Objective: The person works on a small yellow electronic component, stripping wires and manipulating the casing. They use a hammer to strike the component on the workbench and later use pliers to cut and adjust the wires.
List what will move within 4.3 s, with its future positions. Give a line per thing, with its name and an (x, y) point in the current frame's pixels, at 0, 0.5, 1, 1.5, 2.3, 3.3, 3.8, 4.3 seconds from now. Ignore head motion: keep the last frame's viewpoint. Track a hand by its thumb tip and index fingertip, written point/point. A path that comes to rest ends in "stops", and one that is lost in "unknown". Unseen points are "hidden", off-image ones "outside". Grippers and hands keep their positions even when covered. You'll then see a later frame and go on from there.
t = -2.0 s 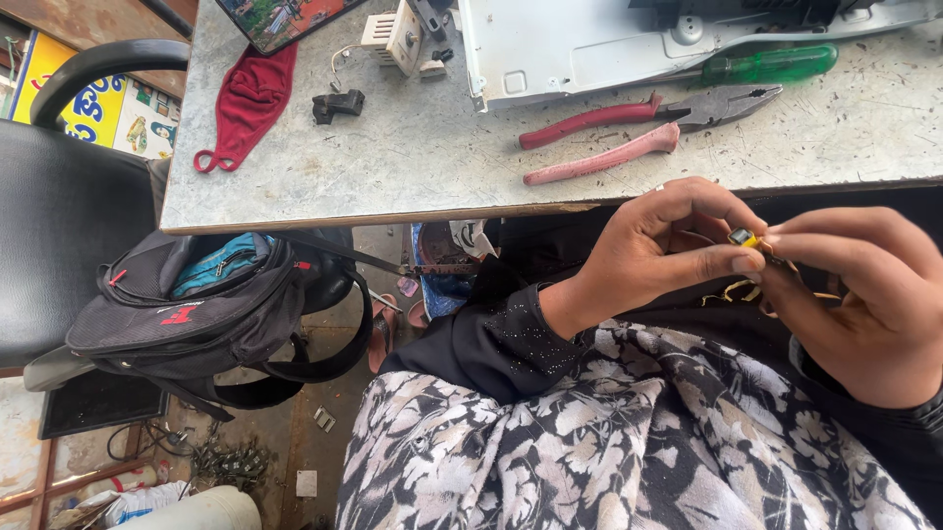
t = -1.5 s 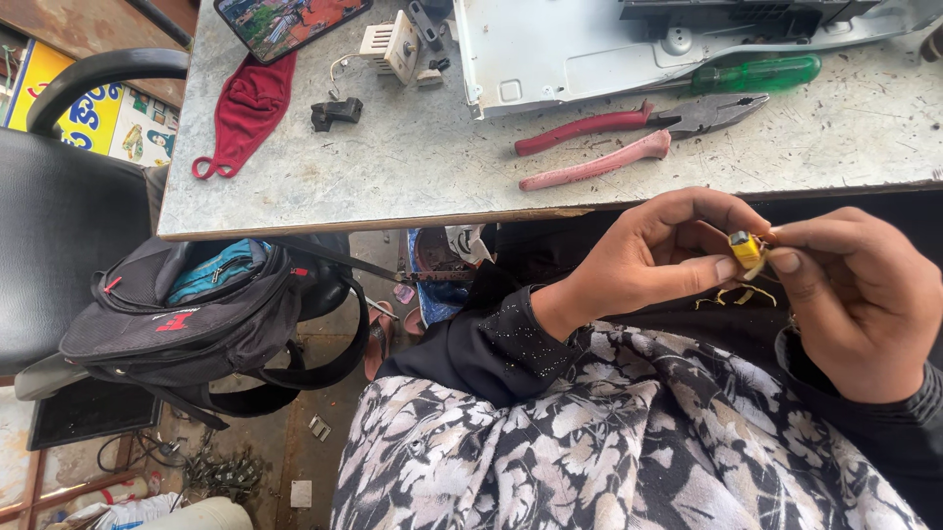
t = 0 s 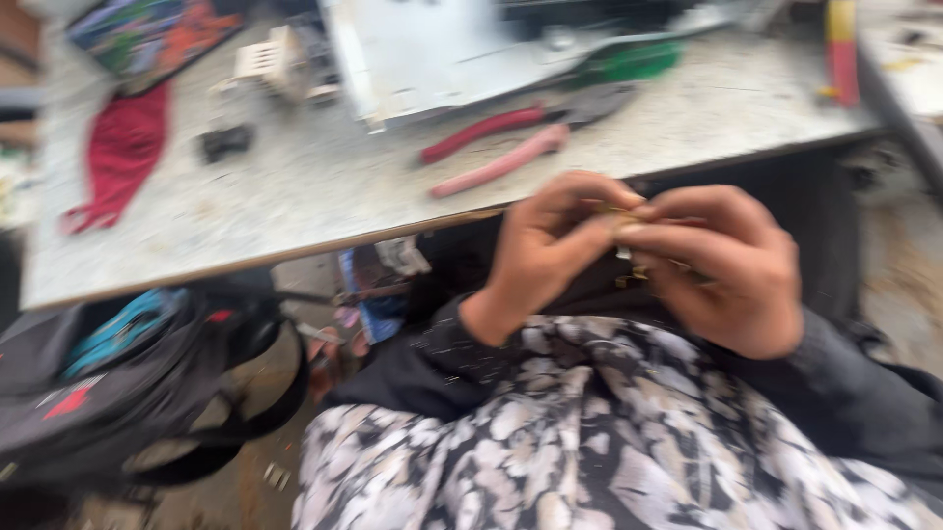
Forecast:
small yellow transformer component: (625, 218) (624, 226) (627, 227) (607, 218) (606, 230) (645, 226) (629, 221) (666, 256)
left hand: (615, 225)/(625, 204) (616, 229)/(625, 213) (597, 227)/(600, 220) (589, 229)/(578, 226) (594, 239)/(584, 219) (625, 244)/(623, 231) (632, 240)/(628, 205) (650, 265)/(656, 247)
right hand: (651, 254)/(635, 234) (643, 238)/(651, 208) (648, 245)/(659, 214) (638, 255)/(645, 230) (654, 262)/(646, 246) (672, 235)/(679, 203) (663, 232)/(667, 219) (691, 219)/(689, 203)

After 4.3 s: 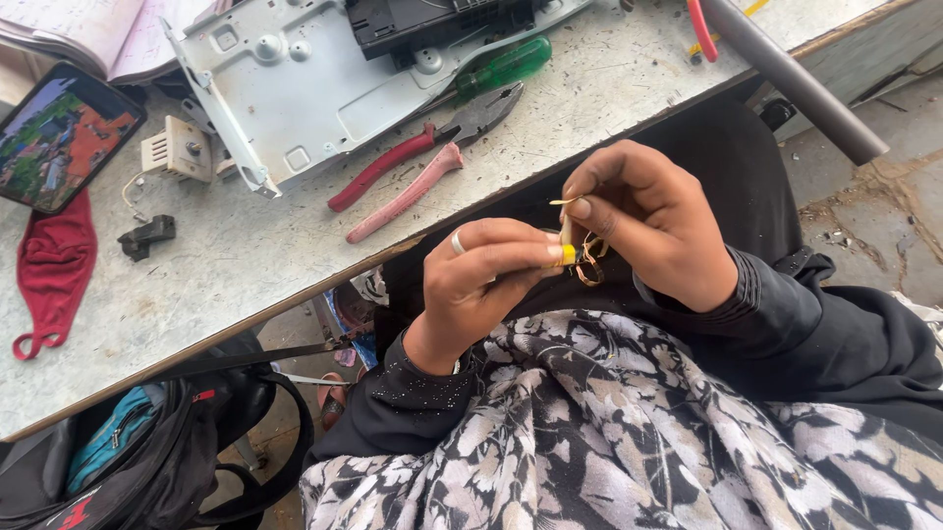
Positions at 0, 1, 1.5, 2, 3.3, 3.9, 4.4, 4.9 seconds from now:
small yellow transformer component: (566, 255) (555, 250) (538, 255) (539, 241) (548, 240) (496, 208) (520, 225) (521, 226)
left hand: (555, 266)/(550, 251) (558, 270)/(539, 264) (530, 249)/(538, 233) (543, 250)/(538, 211) (547, 253)/(535, 236) (503, 221)/(509, 188) (527, 242)/(521, 211) (521, 234)/(524, 209)
right hand: (580, 212)/(575, 198) (586, 215)/(604, 207) (550, 270)/(547, 279) (596, 210)/(608, 193) (641, 112)/(641, 112) (570, 176)/(571, 147) (577, 187)/(584, 155) (562, 228)/(557, 199)

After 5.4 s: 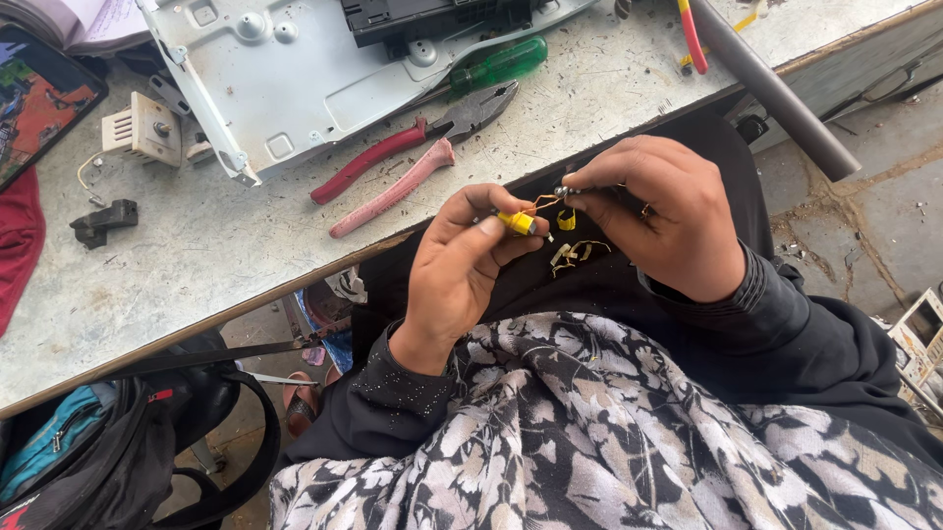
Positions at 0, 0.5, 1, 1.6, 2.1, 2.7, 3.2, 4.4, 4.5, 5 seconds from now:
small yellow transformer component: (520, 222) (504, 244) (481, 217) (463, 239) (434, 251) (419, 249) (477, 190) (468, 93) (472, 90) (490, 113)
wire cutters with red and yellow handles: (687, 21) (687, 21) (687, 21) (687, 21) outside (498, 264) (536, 195) (590, 166) (609, 162) (622, 64)
left hand: (487, 223)/(505, 208) (525, 255)/(530, 217) (505, 219)/(508, 208) (491, 238)/(495, 235) (461, 248)/(465, 249) (437, 238)/(444, 240) (501, 181)/(507, 175) (491, 71)/(494, 76) (496, 73)/(499, 74) (519, 99)/(522, 96)
right hand: (576, 199)/(577, 179) (569, 212)/(568, 198) (570, 210)/(561, 170) (646, 72)/outside (718, 19)/outside (561, 311)/(513, 244) (584, 228)/(534, 185) (613, 187)/(559, 155) (609, 194)/(575, 137) (590, 91)/outside

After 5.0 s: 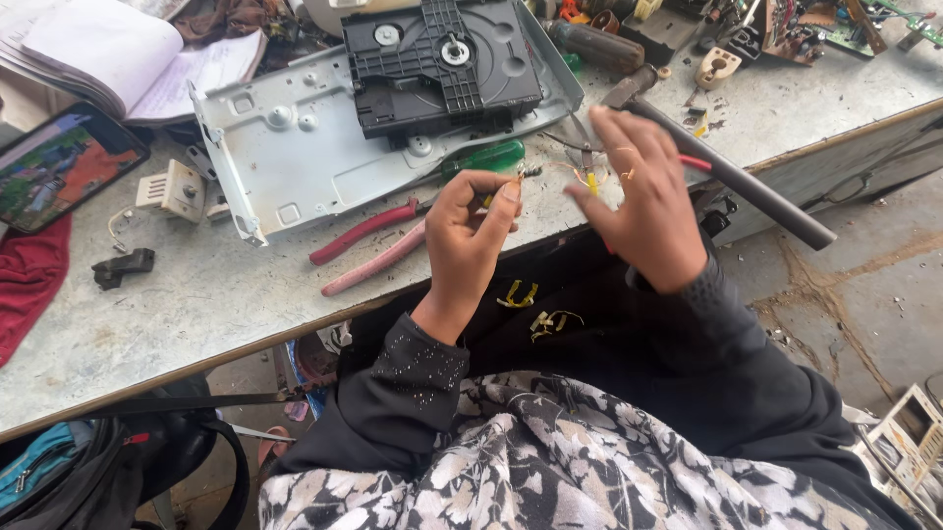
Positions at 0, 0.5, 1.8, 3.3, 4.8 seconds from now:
small yellow transformer component: (488, 200) (516, 238) (526, 261) (503, 200) (515, 198)
claw hammer with gray handle: (710, 159) (710, 159) (710, 159) (645, 216) hidden
left hand: (511, 191)/(513, 189) (520, 227)/(527, 216) (542, 277)/(542, 242) (516, 200)/(508, 197) (518, 201)/(505, 194)
right hand: (567, 188)/(592, 114) (553, 265)/(528, 242) (570, 243)/(568, 226) (684, 266)/(653, 212) unknown

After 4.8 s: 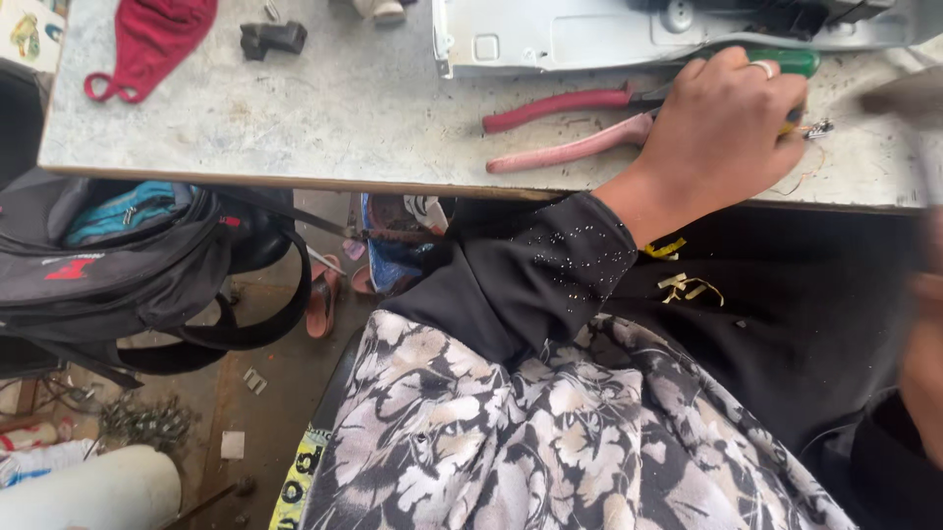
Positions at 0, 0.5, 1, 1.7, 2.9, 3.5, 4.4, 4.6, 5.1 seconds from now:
small yellow transformer component: (788, 127) (783, 125) (787, 141) (776, 135) (778, 124) (773, 128) (771, 134) (772, 123) (774, 126)
claw hammer with gray handle: hidden hidden outside outside outside outside outside outside (911, 190)

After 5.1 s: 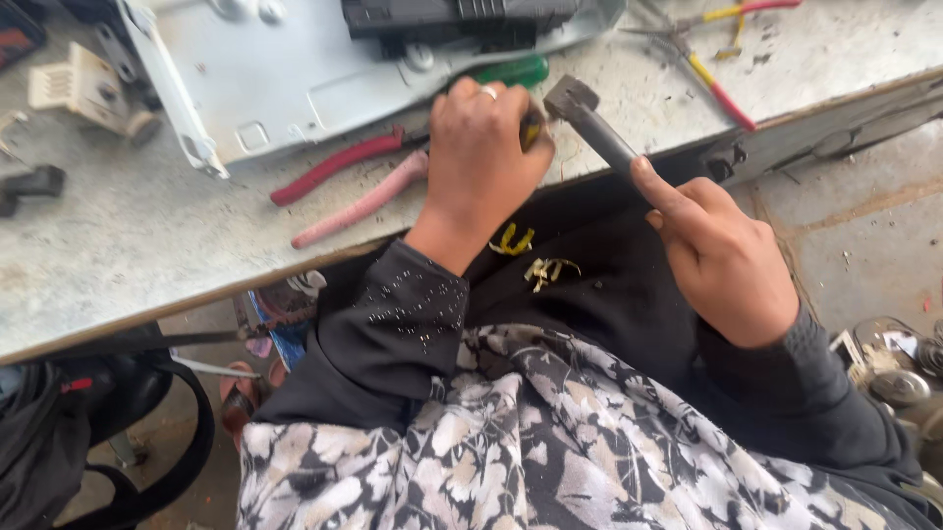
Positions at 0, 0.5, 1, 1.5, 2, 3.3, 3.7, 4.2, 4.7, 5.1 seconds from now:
small yellow transformer component: (532, 131) (528, 135) (528, 137) (536, 140) (531, 131) (530, 160) (529, 148) (521, 144) (556, 210) (565, 195)
claw hammer with gray handle: (623, 159) (659, 144) (763, 146) (742, 156) (678, 153) (660, 164) (672, 144) (679, 129) (705, 131) (705, 131)
left hand: (546, 133)/(526, 130) (540, 136)/(523, 133) (538, 136)/(521, 135) (544, 136)/(528, 136) (554, 132)/(545, 128) (542, 150)/(533, 148) (542, 150)/(530, 145) (547, 147)/(540, 144) (572, 222)/(580, 207) (569, 195)/(578, 183)
right hand: (677, 219)/(659, 159) (693, 218)/(684, 154) (739, 216)/(753, 159) (711, 215)/(702, 165) (707, 197)/(703, 146) (713, 227)/(688, 155) (710, 215)/(682, 153) (685, 164)/(678, 119) (624, 205)/(622, 186) (632, 182)/(640, 164)

